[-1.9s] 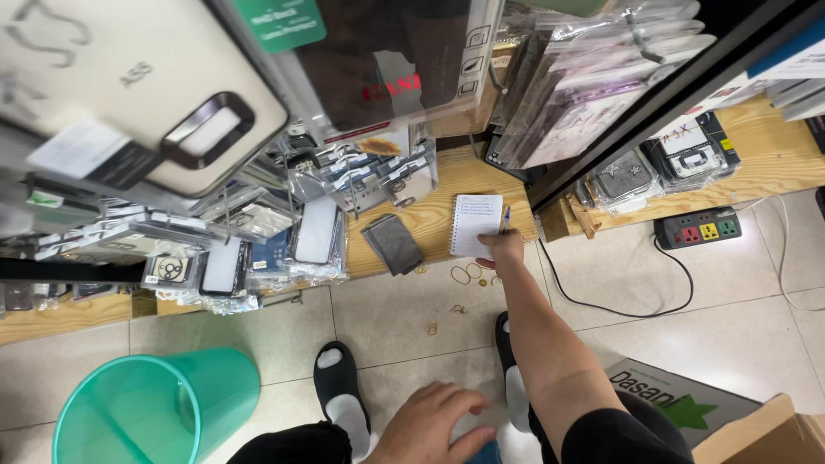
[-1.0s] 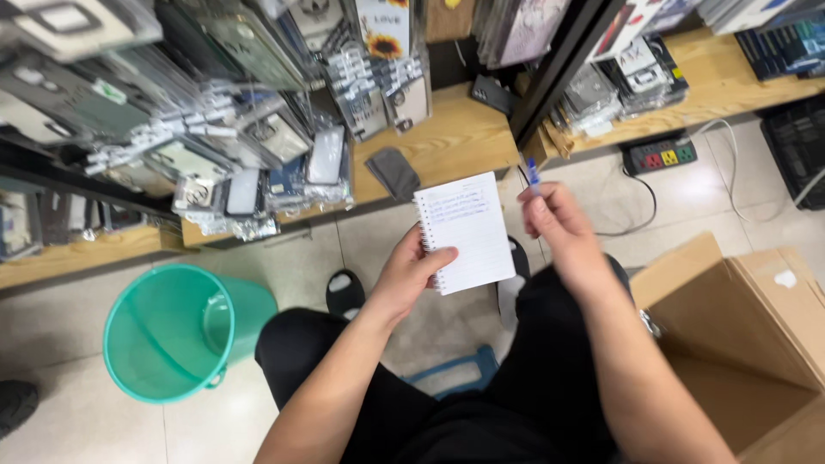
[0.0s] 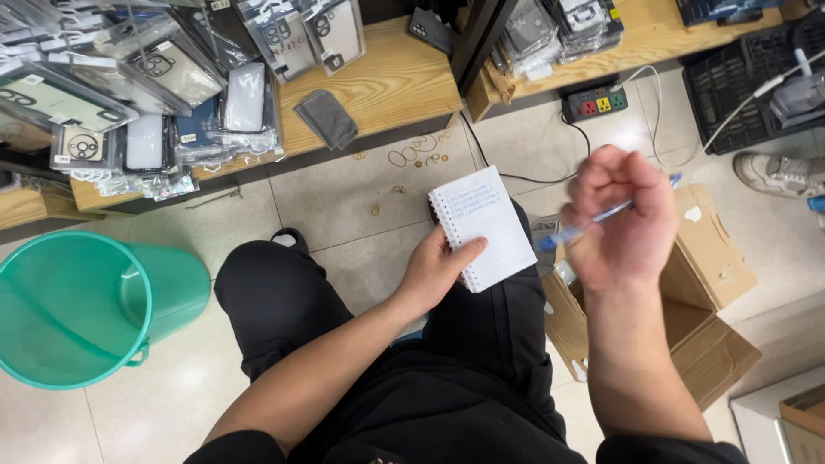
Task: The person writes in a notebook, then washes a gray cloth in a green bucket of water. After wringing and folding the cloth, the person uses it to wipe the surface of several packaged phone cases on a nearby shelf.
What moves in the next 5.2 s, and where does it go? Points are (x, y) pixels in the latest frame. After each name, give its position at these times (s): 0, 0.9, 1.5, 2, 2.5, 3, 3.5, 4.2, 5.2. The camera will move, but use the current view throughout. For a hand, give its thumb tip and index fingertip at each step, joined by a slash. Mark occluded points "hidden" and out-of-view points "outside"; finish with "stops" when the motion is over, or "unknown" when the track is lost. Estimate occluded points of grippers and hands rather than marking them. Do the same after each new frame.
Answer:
blue ballpoint pen: (606, 214) (522, 230) (514, 230) (517, 231) (519, 229) (524, 230) stops
left hand: (483, 248)/(479, 233) (490, 245)/(479, 254) stops
right hand: (631, 165)/(599, 162) (473, 211)/(486, 227) (465, 212)/(479, 230) (471, 210)/(483, 230) (473, 209)/(487, 229) (476, 208)/(490, 228) stops

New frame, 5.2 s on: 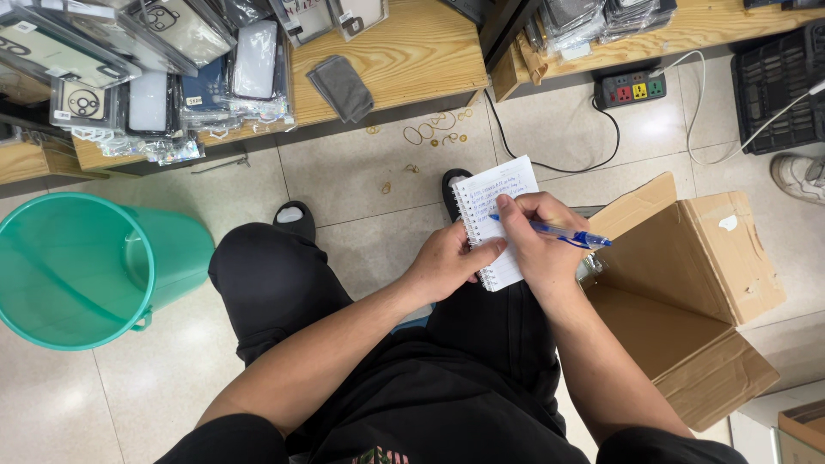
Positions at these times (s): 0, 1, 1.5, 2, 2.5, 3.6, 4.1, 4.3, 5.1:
blue ballpoint pen: (550, 229) (558, 232) (557, 230) (559, 232) (563, 230) (586, 221) (568, 228) (566, 230) (561, 230)
right hand: (502, 202)/(514, 225) (507, 203)/(519, 222) (508, 202)/(521, 224) (510, 202)/(522, 226) (513, 201)/(526, 223) (559, 187)/(545, 214) (518, 199)/(531, 219) stops

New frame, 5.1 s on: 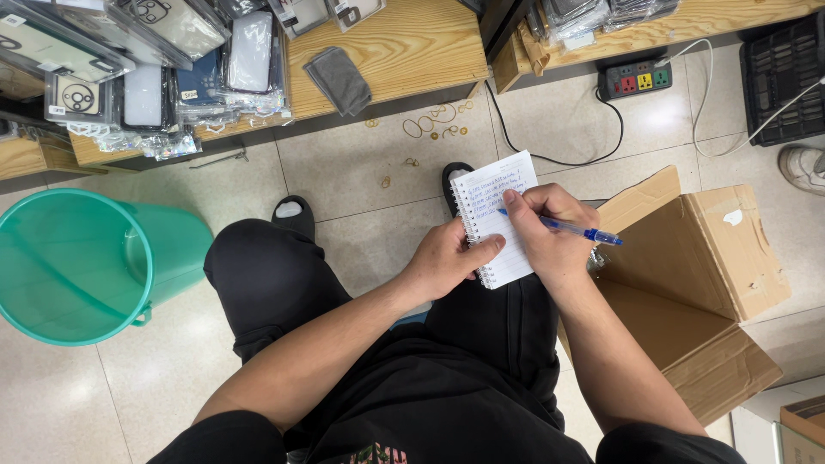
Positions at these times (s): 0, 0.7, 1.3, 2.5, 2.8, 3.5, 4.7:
right hand: (510, 197)/(525, 218) (515, 195)/(528, 219) (518, 192)/(530, 217) (521, 191)/(534, 216) (520, 190)/(534, 215) (523, 190)/(535, 215) (527, 191)/(539, 216)

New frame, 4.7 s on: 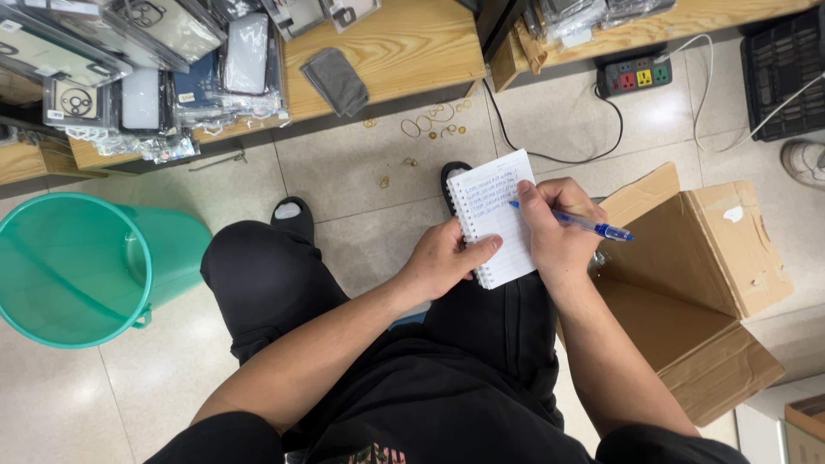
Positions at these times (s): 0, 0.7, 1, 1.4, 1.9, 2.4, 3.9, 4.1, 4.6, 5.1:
blue ballpoint pen: (571, 219) (576, 220) (576, 219) (577, 217) (580, 216) (580, 216) (586, 218) stops
right hand: (523, 189)/(535, 215) (529, 187)/(539, 212) (530, 188)/(538, 214) (533, 184)/(540, 210) (538, 185)/(544, 209) (538, 184)/(544, 208) (548, 183)/(553, 209) (547, 183)/(552, 210) (542, 183)/(549, 211) (549, 183)/(553, 207)

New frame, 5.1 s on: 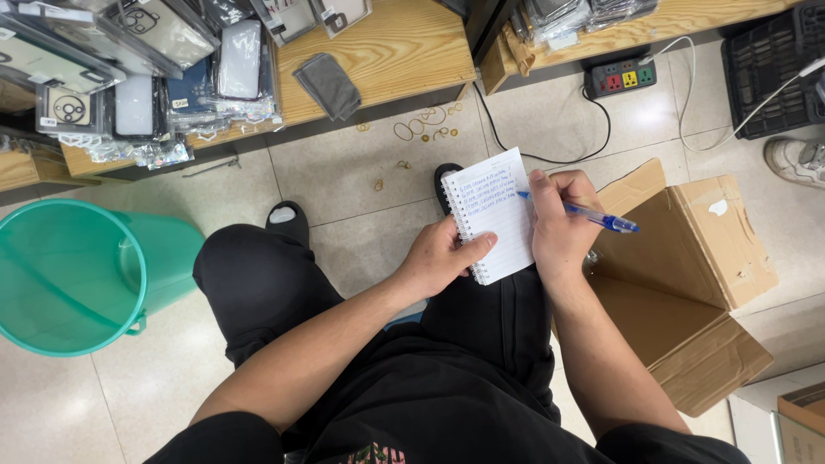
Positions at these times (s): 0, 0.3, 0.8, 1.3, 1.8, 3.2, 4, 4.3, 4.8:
small white spiral notebook: (490, 217) (490, 215) (495, 213) (496, 214) (494, 215) (432, 171) (452, 70) (423, 76) (424, 60)
blue ballpoint pen: (577, 210) (582, 214) (587, 222) (590, 210) (580, 207) (531, 68) (496, 77) (454, 112) (442, 81)
left hand: (496, 243)/(483, 247) (496, 241)/(483, 245) (496, 243)/(483, 246) (500, 243)/(487, 248) (498, 244)/(485, 249) (433, 190)/(422, 187) (438, 99)/(443, 95) (430, 116)/(418, 107) (436, 95)/(422, 81)
right hand: (539, 178)/(543, 202) (544, 178)/(546, 201) (562, 182)/(554, 199) (542, 174)/(548, 199) (530, 178)/(538, 199) (499, 84)/(540, 23) (469, 96)/(499, 49) (447, 108)/(457, 68) (357, 178)/(351, 156)

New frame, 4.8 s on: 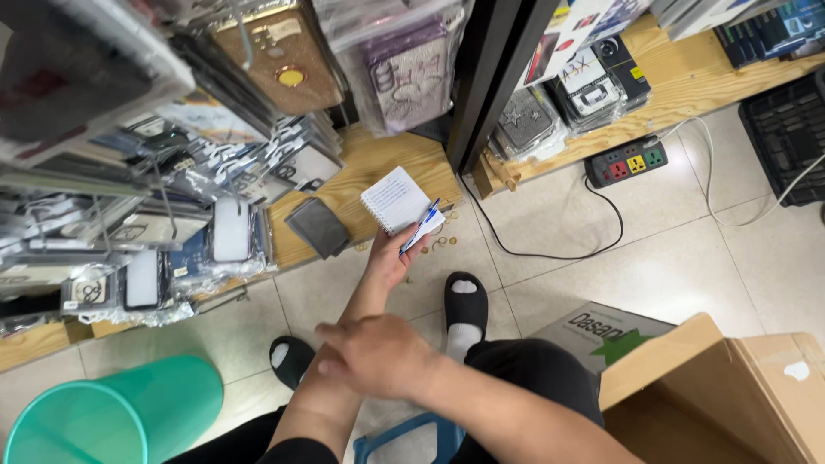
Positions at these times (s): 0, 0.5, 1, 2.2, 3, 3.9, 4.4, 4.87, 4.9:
small white spiral notebook: (401, 206) (412, 187) (405, 189) stops
blue ballpoint pen: (420, 226) (428, 203) stops
gray cloth: (317, 227) (317, 227) (317, 227) (317, 227) (317, 227) (317, 227) (354, 250) (362, 266) (357, 266)
stack of packaged phone cases: (236, 240) (236, 240) (236, 240) (226, 238) (252, 263) stops
packaged black-rimmed phone case: (231, 229) (231, 229) (231, 229) (193, 237) (206, 269) (192, 271) stops
left hand: (420, 232)/(406, 214) (425, 210)/(394, 199) (297, 279)/(305, 290) (232, 241)/(268, 258) (277, 270)/(302, 275) (341, 250)/(340, 257) (368, 256)/(366, 250) (374, 271)/(374, 280) (371, 271)/(373, 282)
right hand: (324, 372)/(323, 336) (337, 367)/(337, 336) (350, 384)/(351, 350) (320, 387)/(323, 355) (321, 390)/(324, 357) (324, 387)/(328, 354) (343, 305)/(359, 275) (371, 340)/(367, 259) (368, 343)/(365, 259)

